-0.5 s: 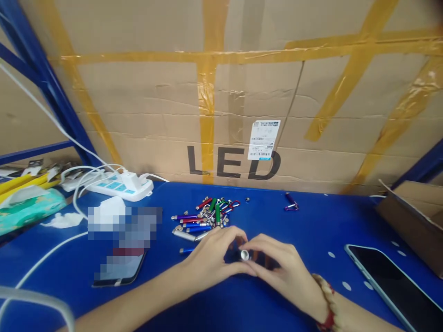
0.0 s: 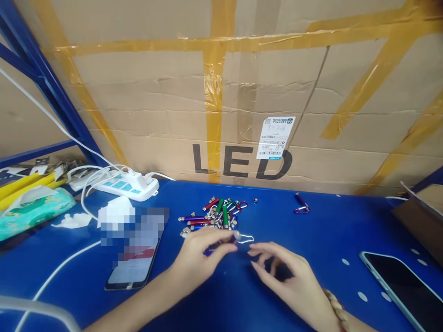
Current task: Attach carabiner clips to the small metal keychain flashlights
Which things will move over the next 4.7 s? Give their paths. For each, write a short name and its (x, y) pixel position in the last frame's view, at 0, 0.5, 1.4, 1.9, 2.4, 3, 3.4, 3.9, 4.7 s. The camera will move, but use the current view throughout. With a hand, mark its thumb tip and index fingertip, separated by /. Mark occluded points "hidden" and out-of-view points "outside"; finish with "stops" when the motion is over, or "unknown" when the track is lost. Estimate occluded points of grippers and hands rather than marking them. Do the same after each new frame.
purple metal keychain flashlight: (226, 240) (223, 253) (226, 253) (227, 252) (190, 217) (214, 257) (216, 257) (232, 265) (229, 260)
left hand: (235, 241)/(238, 238) (224, 252)/(229, 251) (224, 259)/(236, 253) (227, 257)/(236, 254) (197, 218)/(196, 213) (222, 252)/(225, 245) (225, 252)/(227, 244) (235, 270)/(236, 267) (235, 265)/(233, 259)
right hand: (255, 261)/(248, 251) (234, 268)/(225, 259) (245, 268)/(235, 263) (252, 262)/(246, 254) (239, 257)/(232, 234) (235, 249)/(233, 225) (239, 244)/(236, 230) (242, 242)/(238, 237) (239, 251)/(233, 241)

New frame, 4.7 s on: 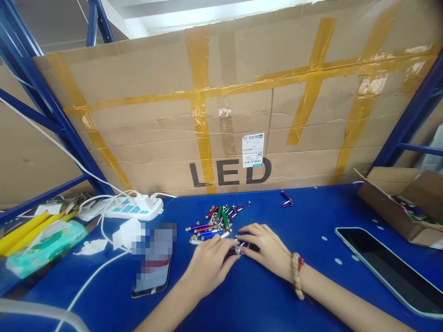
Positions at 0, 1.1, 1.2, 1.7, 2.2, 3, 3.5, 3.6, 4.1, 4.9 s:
purple metal keychain flashlight: (233, 250) (222, 246) (225, 247) (225, 249) (228, 255) (217, 244) (221, 246) (225, 248) (229, 251) (236, 251)
left hand: (237, 251)/(235, 249) (231, 245)/(228, 239) (235, 249)/(231, 242) (232, 249)/(228, 245) (237, 254)/(235, 249) (224, 239)/(221, 234) (227, 241)/(221, 241) (231, 247)/(224, 245) (232, 248)/(233, 248) (236, 253)/(239, 248)
right hand: (240, 245)/(235, 239) (246, 233)/(239, 227) (241, 242)/(235, 238) (245, 240)/(243, 241) (245, 252)/(240, 252) (246, 241)/(239, 230) (236, 255)/(227, 242) (239, 250)/(231, 245) (245, 242)/(244, 237) (250, 245)/(240, 244)

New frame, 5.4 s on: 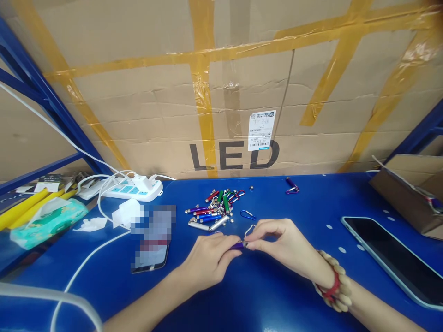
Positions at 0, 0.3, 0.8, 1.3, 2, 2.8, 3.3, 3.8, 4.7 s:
purple metal keychain flashlight: (237, 245) (238, 248) (235, 240) (212, 224) (207, 216) (183, 205) (208, 218) (211, 222) (206, 219)
left hand: (238, 248)/(242, 246) (239, 250)/(240, 249) (236, 242)/(238, 239) (219, 218)/(220, 222) (215, 215)/(219, 218) (194, 207)/(190, 205) (214, 221)/(217, 217) (222, 224)/(222, 220) (216, 217)/(213, 220)
right hand: (244, 243)/(245, 244) (241, 247)/(249, 253) (239, 238)/(238, 235) (254, 217)/(249, 215) (250, 223)/(246, 218) (260, 219)/(253, 218) (250, 224)/(244, 216) (232, 242)/(226, 211) (232, 236)/(226, 212)

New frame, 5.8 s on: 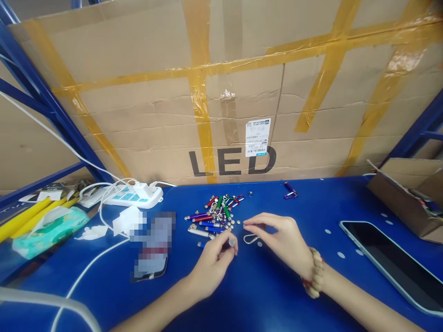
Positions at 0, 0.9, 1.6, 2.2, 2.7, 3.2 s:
purple metal keychain flashlight: (228, 243) (231, 252) (199, 224) (192, 224) (214, 238) (226, 247)
left hand: (234, 245)/(236, 253) (235, 256)/(240, 263) (209, 220)/(210, 225) (202, 219)/(207, 226) (220, 241)/(227, 250) (234, 249)/(234, 259)
right hand: (246, 225)/(243, 227) (237, 253)/(236, 254) (236, 249)/(230, 229) (237, 233)/(232, 230) (240, 235)/(238, 237) (239, 256)/(229, 251)

